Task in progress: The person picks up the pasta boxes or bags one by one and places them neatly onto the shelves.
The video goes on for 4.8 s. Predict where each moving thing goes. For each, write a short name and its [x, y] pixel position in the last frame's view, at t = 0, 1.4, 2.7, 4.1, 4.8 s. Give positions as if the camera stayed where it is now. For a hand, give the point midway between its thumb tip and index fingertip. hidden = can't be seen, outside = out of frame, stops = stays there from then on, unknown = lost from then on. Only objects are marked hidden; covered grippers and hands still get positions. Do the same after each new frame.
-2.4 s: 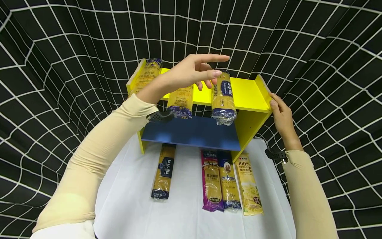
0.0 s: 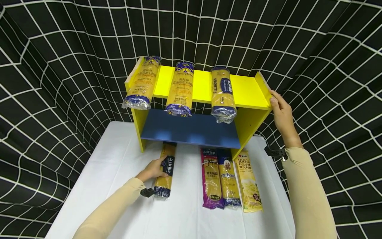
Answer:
La Sicilia spaghetti bag with navy label and ends: [165, 170] [196, 178] [232, 177] [257, 91] [252, 103]
left hand: [171, 165] [203, 171] [233, 162] [261, 78] [258, 90]

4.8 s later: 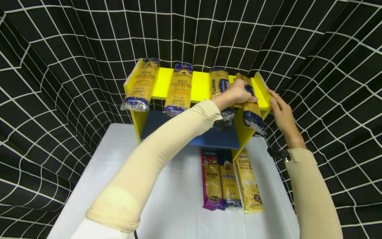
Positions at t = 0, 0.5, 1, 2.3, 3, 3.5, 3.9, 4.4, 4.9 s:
La Sicilia spaghetti bag with navy label and ends: [249, 103] [251, 101] [250, 100] [249, 101] [252, 100] [256, 97] stops
left hand: [256, 91] [254, 96] [254, 99] [253, 112] [256, 113] [262, 111] [264, 111] [264, 113] [260, 93]

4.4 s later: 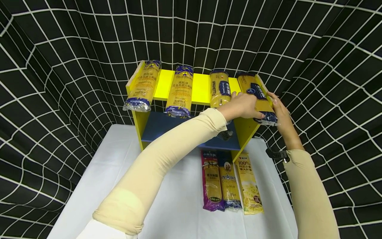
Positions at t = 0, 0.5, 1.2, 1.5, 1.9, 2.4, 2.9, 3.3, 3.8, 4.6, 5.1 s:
left hand: [263, 114] [259, 95] [196, 70] [157, 68] [133, 71] [132, 80] [133, 83] stops
right hand: [276, 96] [275, 96] [276, 97] [275, 97] [275, 96] [275, 96] [276, 97] [276, 97] [278, 103] [231, 165] [216, 180]

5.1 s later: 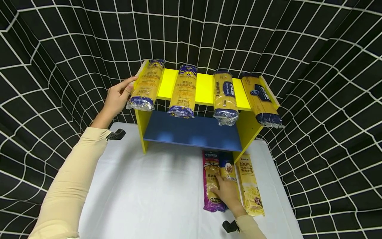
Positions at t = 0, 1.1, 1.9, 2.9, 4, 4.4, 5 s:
purple and magenta spaghetti bag: [212, 181] [212, 179] [212, 179] [210, 178] [191, 182] [185, 182] [179, 179]
right hand: [217, 181] [214, 180] [215, 178] [214, 178] [195, 182] [190, 181] [184, 179]

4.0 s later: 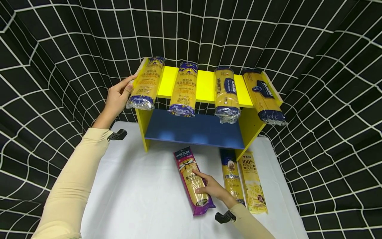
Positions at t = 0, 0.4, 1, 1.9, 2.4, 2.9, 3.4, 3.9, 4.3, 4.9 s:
purple and magenta spaghetti bag: [193, 181] [187, 181] [181, 179] [175, 167] [180, 155] [182, 149] [180, 148] [180, 148] [180, 145] [178, 142]
right hand: [197, 180] [192, 180] [186, 178] [180, 168] [186, 154] [187, 148] [186, 148] [186, 161] [189, 157] [186, 153]

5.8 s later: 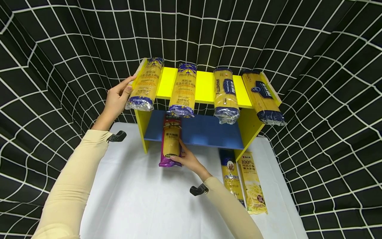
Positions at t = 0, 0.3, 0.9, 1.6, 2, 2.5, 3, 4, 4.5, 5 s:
purple and magenta spaghetti bag: [171, 138] [169, 138] [164, 135] [158, 134] [156, 133] stops
right hand: [179, 147] [176, 146] [170, 143] [165, 140] [161, 139] [160, 138] [160, 139] [180, 147] [209, 158] [231, 167]

